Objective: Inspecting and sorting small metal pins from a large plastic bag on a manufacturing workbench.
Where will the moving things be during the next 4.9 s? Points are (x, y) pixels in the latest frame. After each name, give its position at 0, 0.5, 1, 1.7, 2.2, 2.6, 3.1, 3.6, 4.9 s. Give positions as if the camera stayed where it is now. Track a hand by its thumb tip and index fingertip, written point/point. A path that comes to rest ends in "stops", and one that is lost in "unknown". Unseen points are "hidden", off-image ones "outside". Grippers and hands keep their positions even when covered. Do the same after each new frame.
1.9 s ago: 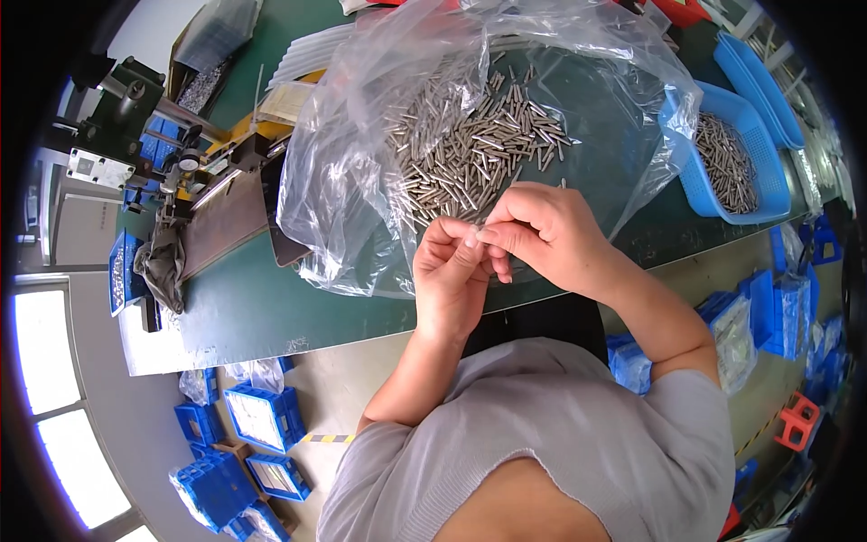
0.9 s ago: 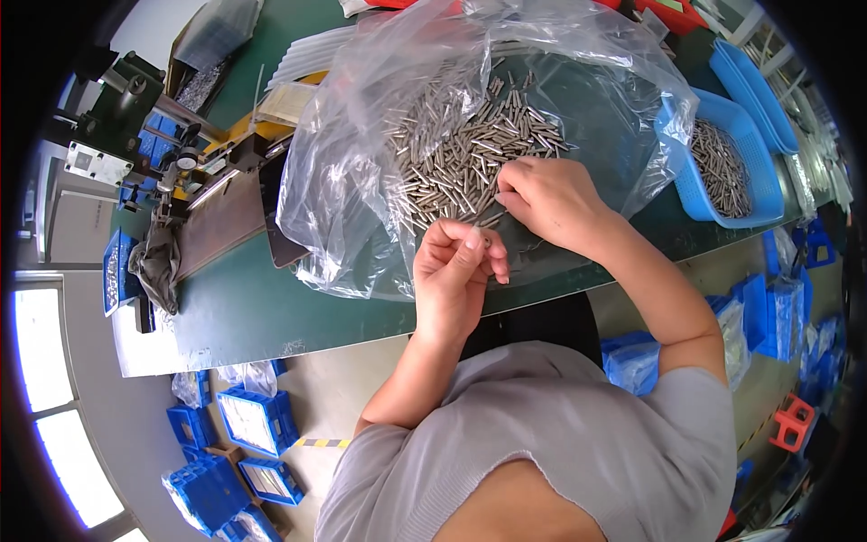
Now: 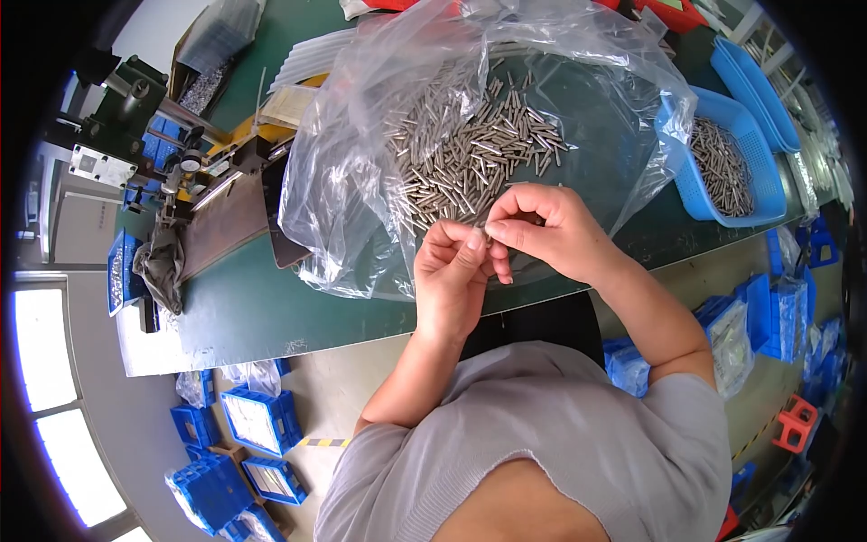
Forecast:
small metal pin: hidden (509, 201) (499, 223) (484, 234) (497, 227) hidden hidden hidden hidden
small metal pin: hidden hidden hidden hidden hidden (513, 184) (502, 190) (487, 224) (492, 231)
right hand: (500, 223)/(498, 224) (527, 195)/(522, 190) (513, 210)/(519, 209) (496, 230)/(506, 232) (527, 180)/(522, 190) (555, 133)/(547, 138) (509, 193)/(516, 178) (499, 204)/(487, 209) (547, 188)/(544, 186)

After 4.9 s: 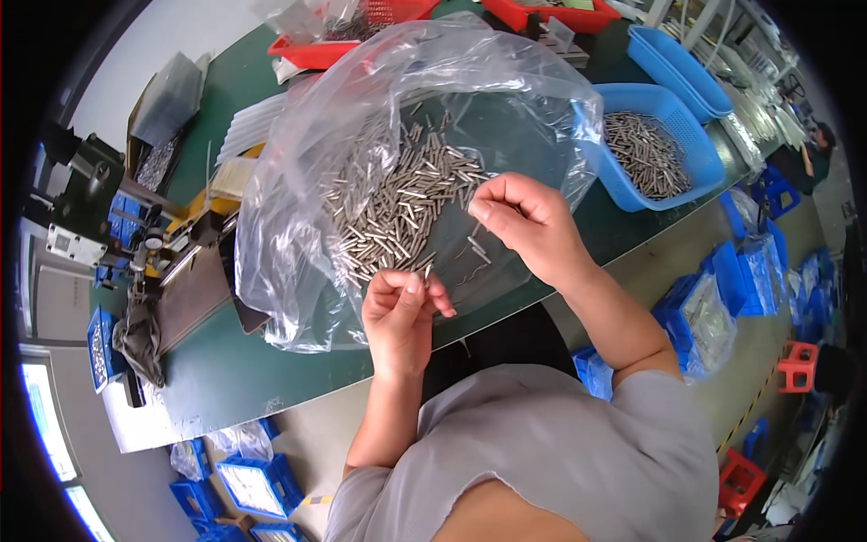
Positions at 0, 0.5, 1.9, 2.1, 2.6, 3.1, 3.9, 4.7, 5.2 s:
small metal pin: (428, 270) (496, 200) hidden hidden hidden hidden hidden hidden hidden
small metal pin: hidden hidden (443, 262) (433, 274) (428, 276) hidden hidden hidden hidden
small metal pin: hidden hidden hidden hidden hidden (477, 228) (438, 268) hidden hidden
small metal pin: (477, 245) (477, 245) (477, 245) (477, 245) (477, 245) (477, 245) (477, 245) (477, 245) (457, 257)
right hand: (471, 220)/(470, 218) (508, 188)/(511, 187) (459, 252)/(448, 241) (448, 263)/(442, 255) (439, 277)/(438, 271) (492, 207)/(487, 203) (450, 262)/(446, 258) (505, 177)/(493, 179) (469, 244)/(474, 234)

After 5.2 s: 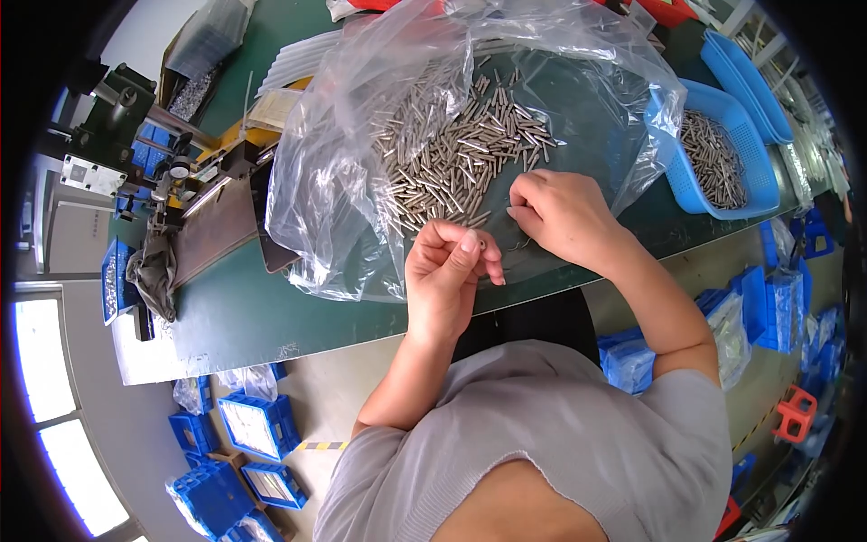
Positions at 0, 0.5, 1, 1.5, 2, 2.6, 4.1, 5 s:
small metal pin: (513, 223) (490, 232) (531, 184) hidden hidden hidden hidden hidden
right hand: (521, 211)/(529, 201) (504, 220)/(500, 218) (546, 167)/(536, 169) (537, 203)/(546, 190) (502, 218)/(494, 219) (508, 207)/(502, 210) (501, 204)/(493, 211) (520, 179)/(514, 189)

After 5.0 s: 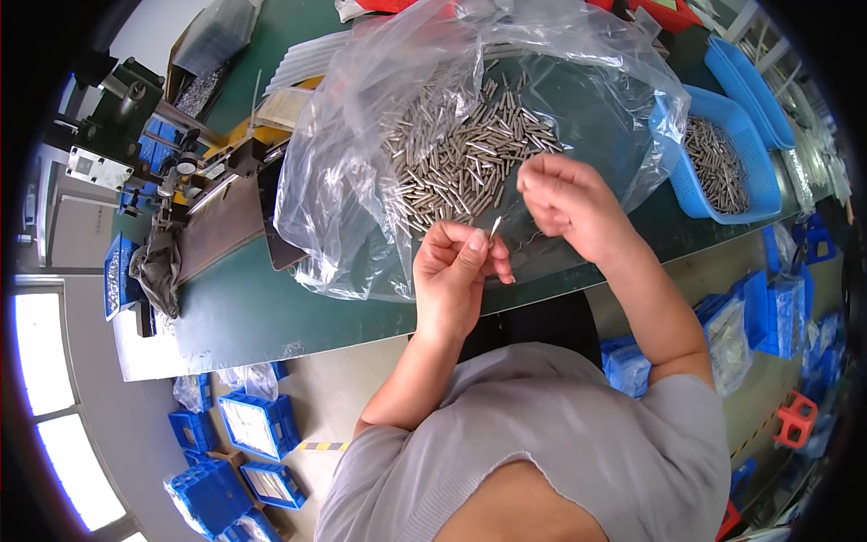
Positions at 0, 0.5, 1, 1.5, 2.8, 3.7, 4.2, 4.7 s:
small metal ring gauge: (489, 243) (483, 244) (484, 243) (485, 243) (483, 245) (498, 256) (476, 192) (476, 197)
small metal pin: (499, 196) (499, 196) (494, 212) (488, 229) hidden hidden hidden hidden
left hand: (476, 236)/(477, 239) (469, 238)/(471, 241) (469, 234)/(473, 240) (471, 236)/(475, 238) (471, 238)/(473, 241) (482, 250)/(482, 251) (464, 181)/(467, 190) (461, 190)/(467, 194)
right hand: (527, 181)/(521, 190) (531, 159)/(527, 162) (505, 204)/(509, 196) (497, 209)/(493, 215) (657, 124)/(658, 109) (511, 191)/(510, 172) (502, 165)/(503, 162) (502, 176)/(496, 177)

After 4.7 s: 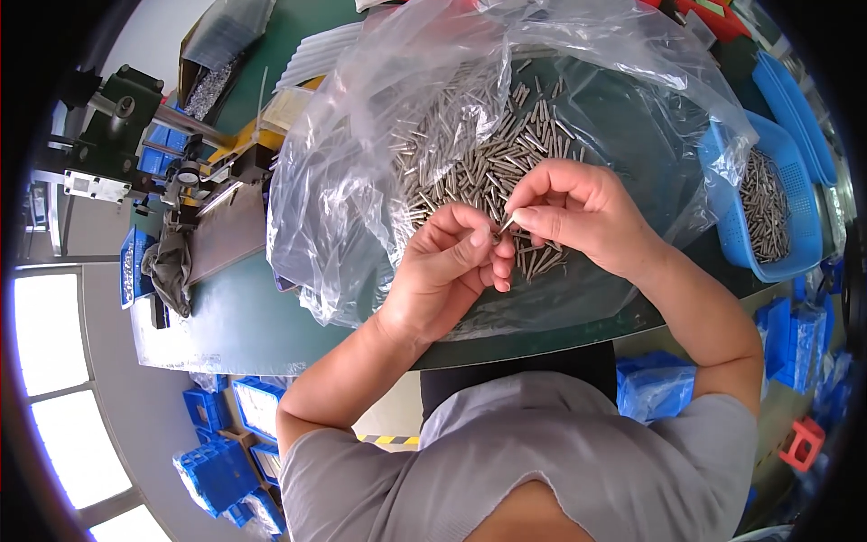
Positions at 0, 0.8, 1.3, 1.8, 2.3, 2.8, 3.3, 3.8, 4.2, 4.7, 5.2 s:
small metal pin: (507, 224) (499, 238) (505, 227) (590, 152) hidden hidden hidden hidden hidden hidden hidden
small metal pin: hidden hidden hidden (549, 205) (549, 201) (550, 198) (522, 233) (505, 242) hidden hidden hidden
small metal pin: hidden hidden hidden hidden hidden hidden hidden hidden (557, 207) (555, 205) (512, 239)
left hand: (477, 225)/(485, 230) (488, 234)/(492, 243) (482, 222)/(488, 233) (488, 229)/(488, 237) (482, 231)/(483, 237) (480, 230)/(483, 237) (485, 232)/(491, 237) (492, 240)/(491, 247) (486, 234)/(485, 241) (481, 231)/(481, 242) (490, 238)/(488, 245)
right hand: (526, 214)/(520, 214) (510, 245)/(516, 239) (519, 209)/(516, 209) (587, 121)/(572, 128) (562, 202)/(564, 190) (573, 196)/(569, 182) (542, 211)/(550, 208) (517, 241)/(528, 236) (578, 141)/(570, 148) (569, 201)/(572, 190) (531, 229)/(541, 225)

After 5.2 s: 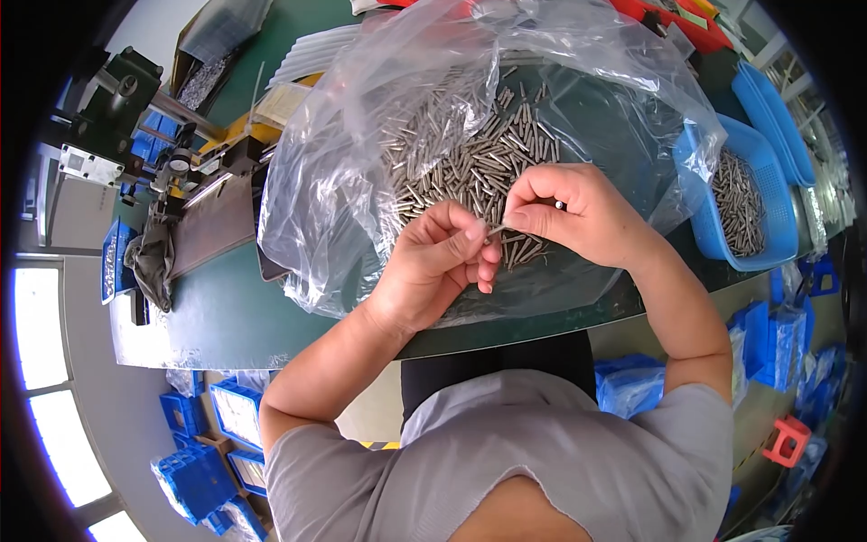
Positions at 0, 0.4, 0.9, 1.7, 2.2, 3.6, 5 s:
small metal ring gauge: (485, 236) (475, 229) (463, 220) (474, 227) (490, 238) (475, 227) (470, 224)
small metal pin: hidden hidden hidden (522, 198) (493, 231) hidden hidden
left hand: (476, 226)/(474, 233) (475, 228)/(475, 236) (448, 205)/(452, 217) (460, 214)/(462, 222) (478, 228)/(478, 236) (461, 213)/(463, 223) (457, 211)/(459, 222)
right hand: (514, 219)/(524, 216) (492, 234)/(502, 233) (523, 184)/(521, 186) (524, 196)/(535, 191) (500, 230)/(511, 225) (530, 206)/(532, 200) (534, 178)/(532, 179)

